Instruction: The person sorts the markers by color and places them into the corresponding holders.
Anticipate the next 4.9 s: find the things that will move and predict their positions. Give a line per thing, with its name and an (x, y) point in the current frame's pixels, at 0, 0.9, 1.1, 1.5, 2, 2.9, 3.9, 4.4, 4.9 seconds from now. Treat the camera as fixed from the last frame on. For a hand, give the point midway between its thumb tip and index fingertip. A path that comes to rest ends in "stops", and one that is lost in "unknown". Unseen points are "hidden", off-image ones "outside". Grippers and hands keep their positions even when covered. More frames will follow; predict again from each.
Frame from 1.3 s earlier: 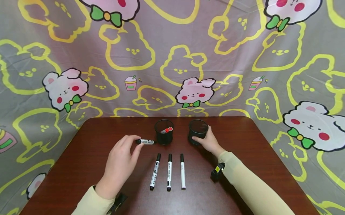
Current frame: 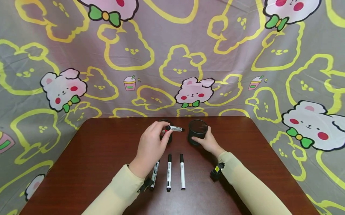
white marker with black cap: (175, 128) (187, 122) (189, 123) (192, 125) (193, 127) (194, 129) stops
left hand: (171, 128) (183, 121) (186, 123) (189, 124) (191, 125) (192, 127) (194, 128) stops

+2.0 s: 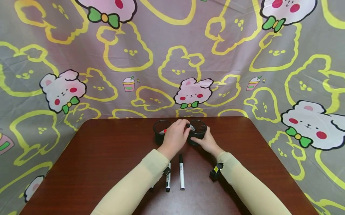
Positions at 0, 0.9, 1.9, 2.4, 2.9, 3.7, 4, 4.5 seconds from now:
left hand: (190, 126) (191, 127) (193, 128) (194, 129) (194, 130) (193, 131) (191, 133) (189, 141)

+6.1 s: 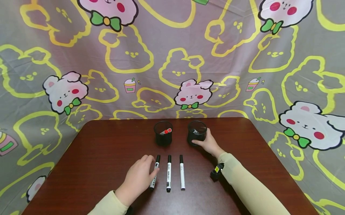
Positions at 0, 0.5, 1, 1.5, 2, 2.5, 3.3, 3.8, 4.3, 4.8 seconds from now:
white marker with black cap: (155, 173) (155, 173) (155, 173) (155, 173) (155, 173) (155, 172) (155, 171) (154, 168) (151, 162) (151, 158)
left hand: (156, 167) (155, 179) (154, 182) (154, 183) (153, 185) (152, 185) (151, 186) (148, 180) (145, 168) (144, 162)

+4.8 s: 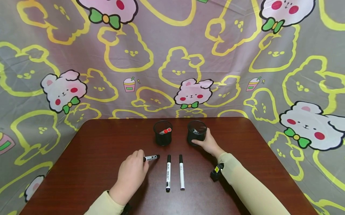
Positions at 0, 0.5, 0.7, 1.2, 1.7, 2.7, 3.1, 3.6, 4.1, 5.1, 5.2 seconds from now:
white marker with black cap: (150, 158) (150, 157) (151, 157) (150, 156) (148, 153) (157, 136) (163, 130) (169, 126) (178, 124) (186, 125) (187, 126)
left hand: (144, 162) (144, 158) (144, 158) (146, 156) (145, 151) (153, 136) (158, 131) (164, 127) (172, 125) (183, 124) (183, 124)

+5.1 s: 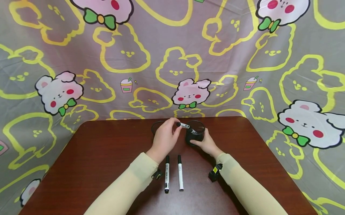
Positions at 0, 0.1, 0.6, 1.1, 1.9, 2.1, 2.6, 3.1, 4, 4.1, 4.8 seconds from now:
white marker with black cap: (184, 125) (185, 126) (187, 127) (188, 128) (192, 130) (193, 131) stops
left hand: (181, 125) (181, 125) (183, 125) (185, 126) (190, 129) (191, 129) (192, 130) stops

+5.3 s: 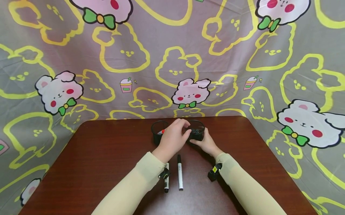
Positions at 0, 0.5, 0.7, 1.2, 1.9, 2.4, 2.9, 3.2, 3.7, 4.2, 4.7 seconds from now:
left hand: (190, 129) (182, 134) (179, 137) (174, 151) (167, 170) (167, 175) (166, 179) (166, 181) (167, 182) (168, 184) (168, 186)

